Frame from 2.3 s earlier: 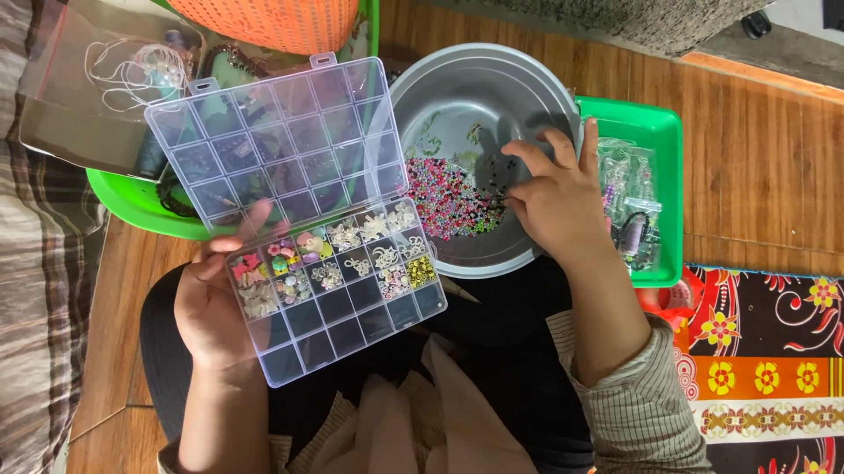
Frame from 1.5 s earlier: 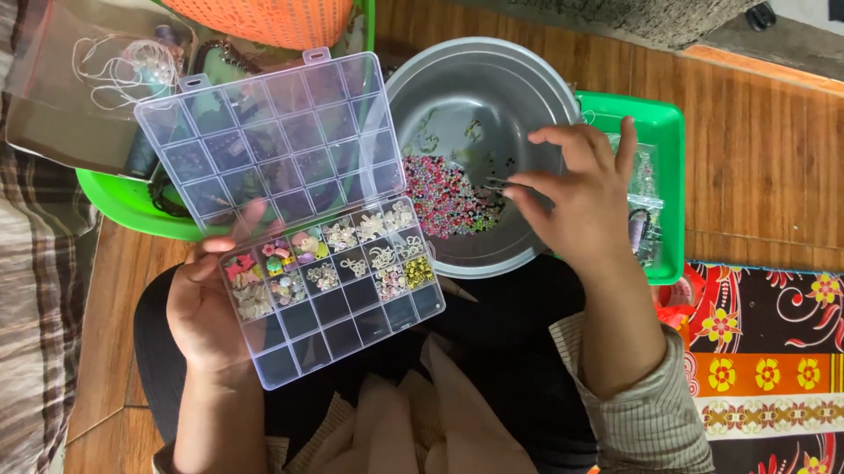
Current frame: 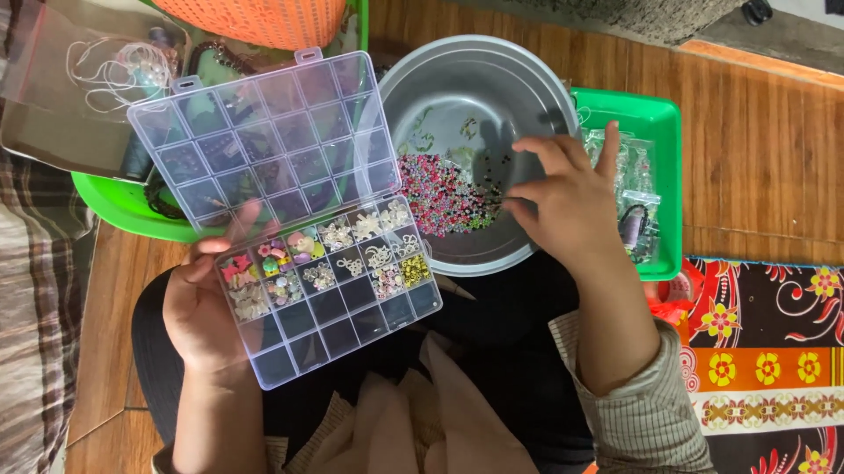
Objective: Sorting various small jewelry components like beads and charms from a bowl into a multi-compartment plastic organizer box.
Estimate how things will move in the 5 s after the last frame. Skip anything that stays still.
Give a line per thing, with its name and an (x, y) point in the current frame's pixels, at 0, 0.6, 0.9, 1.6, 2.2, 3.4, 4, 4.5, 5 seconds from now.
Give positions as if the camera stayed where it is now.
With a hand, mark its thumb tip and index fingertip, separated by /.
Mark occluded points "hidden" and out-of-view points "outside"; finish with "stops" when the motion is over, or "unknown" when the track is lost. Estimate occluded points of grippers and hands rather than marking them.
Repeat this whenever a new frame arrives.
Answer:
clear plastic compartment organizer box: (302, 220) (302, 220) (302, 222) (278, 214) (286, 220) stops
small metal tweezers: (501, 198) (498, 202) (474, 213) (467, 175) (463, 149) (534, 184) (446, 185) (438, 178) (430, 175)
round gray plastic bowl of beads: (470, 155) (470, 155) (470, 155) (470, 155) (470, 155) (485, 162) stops
left hand: (206, 268)/(219, 247) (206, 269)/(218, 248) (205, 268)/(219, 247) (170, 269)/(183, 240) (179, 274)/(187, 251) (184, 273)/(191, 245) (185, 270)/(193, 248) stops
right hand: (510, 207)/(512, 197) (507, 204)/(507, 204) (474, 222)/(479, 214) (519, 194)/(523, 199) (468, 143)/(472, 145) (560, 177)/(548, 187) (460, 192)/(464, 193) (448, 180)/(442, 175) (444, 181)/(435, 177)

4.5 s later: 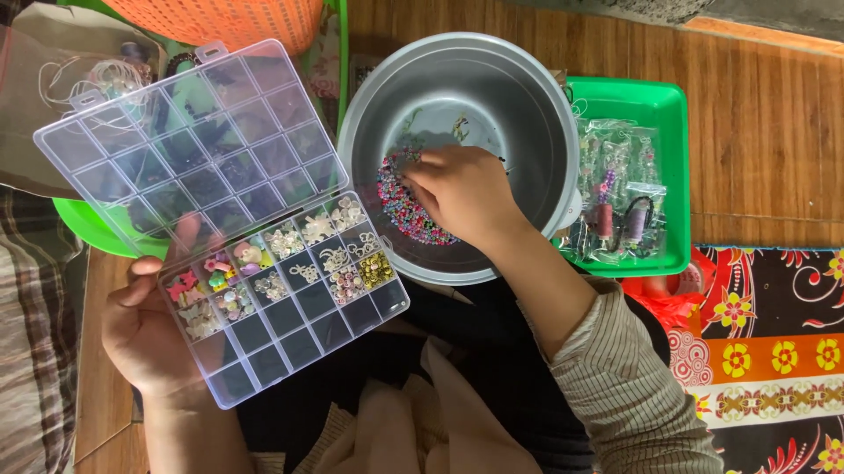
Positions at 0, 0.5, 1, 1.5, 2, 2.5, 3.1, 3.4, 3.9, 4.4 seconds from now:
clear plastic compartment organizer box: (251, 226) (247, 227) (249, 224) (239, 223) (229, 220) stops
small metal tweezers: (406, 178) (398, 175) (343, 289) (429, 194) (406, 206) (404, 208) (405, 209) (350, 281) (395, 194) (394, 202)
left hand: (143, 289)/(148, 263) (140, 287)/(151, 262) (155, 289)/(161, 261) (141, 298)/(143, 265) (129, 295)/(129, 264) (127, 295)/(129, 264) (126, 296)/(124, 267) (131, 295)/(128, 266) (136, 298)/(138, 264) (127, 294)/(128, 255)
right hand: (416, 179)/(409, 174) (414, 180)/(403, 176) (363, 275)/(362, 273) (438, 198)/(439, 191) (420, 213)/(415, 209) (418, 213)/(411, 207) (415, 208)/(415, 205) (354, 272)/(359, 272) (406, 199)/(409, 185) (402, 202)/(405, 204)

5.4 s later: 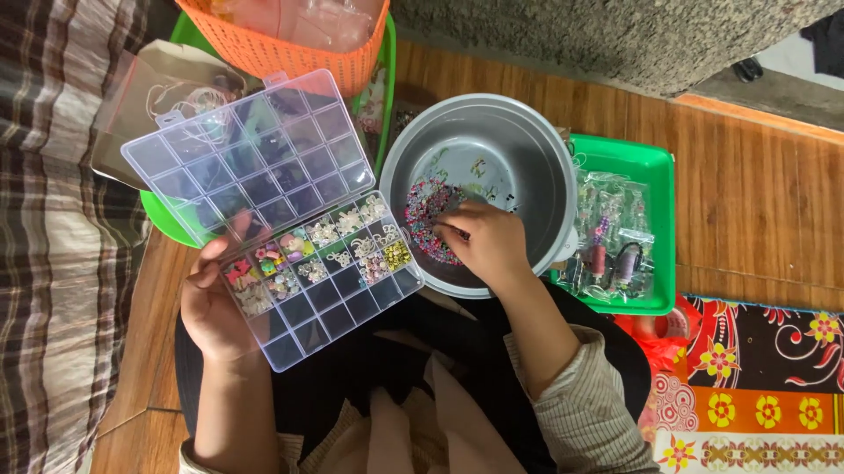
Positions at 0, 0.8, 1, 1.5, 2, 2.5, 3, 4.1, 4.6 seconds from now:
clear plastic compartment organizer box: (293, 221) (295, 231) (292, 238) (304, 233) (293, 214) stops
small metal tweezers: (431, 221) (386, 296) (379, 291) (463, 196) (433, 213) (419, 205) (404, 228) (427, 184) (393, 225)
left hand: (208, 272)/(217, 241) (227, 274)/(235, 239) (223, 285)/(228, 243) (220, 278)/(229, 236) (209, 258)/(213, 217) stops
right hand: (441, 226)/(438, 225) (396, 290)/(387, 291) (394, 287)/(388, 284) (472, 201)/(472, 195) (443, 220)/(442, 215) (434, 215)/(425, 206) (417, 230)/(404, 226) (437, 191)/(431, 187) (403, 233)/(397, 220)

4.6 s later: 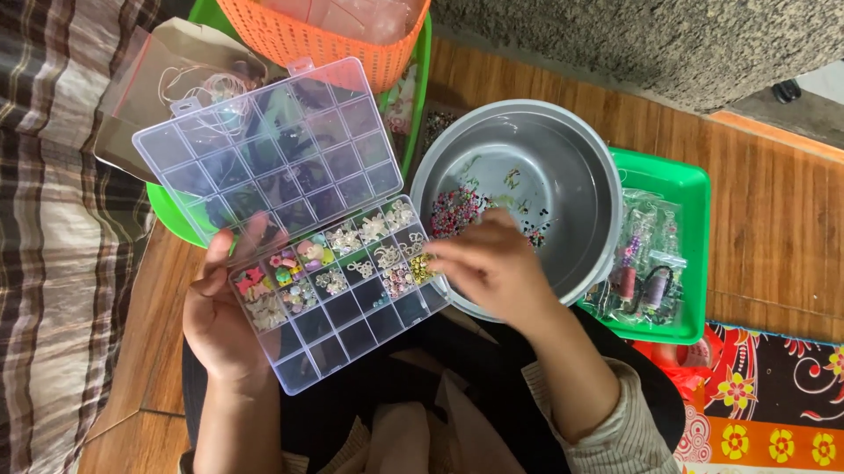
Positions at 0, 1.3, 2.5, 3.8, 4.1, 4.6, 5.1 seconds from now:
small metal tweezers: (422, 255) (456, 212) (479, 256) (476, 243) (478, 245) (406, 297) (521, 227)
right hand: (432, 264)/(427, 252) (464, 217)/(460, 211) (490, 263)/(484, 259) (487, 252)/(486, 246) (488, 252)/(486, 251) (408, 293)/(409, 291) (525, 238)/(528, 224)

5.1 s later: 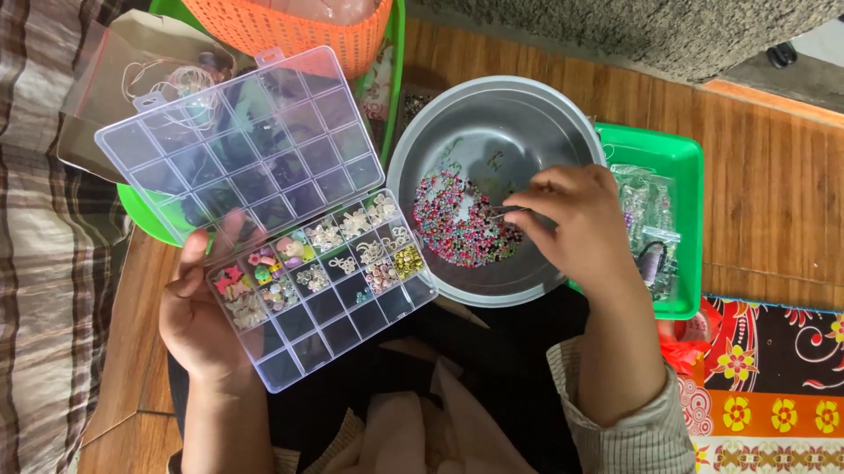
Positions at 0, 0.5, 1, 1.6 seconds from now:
small metal tweezers: (502, 211) (482, 226) (498, 221) (504, 195)
right hand: (507, 221)/(509, 207) (491, 237)/(487, 232) (508, 229)/(504, 223) (516, 202)/(515, 191)

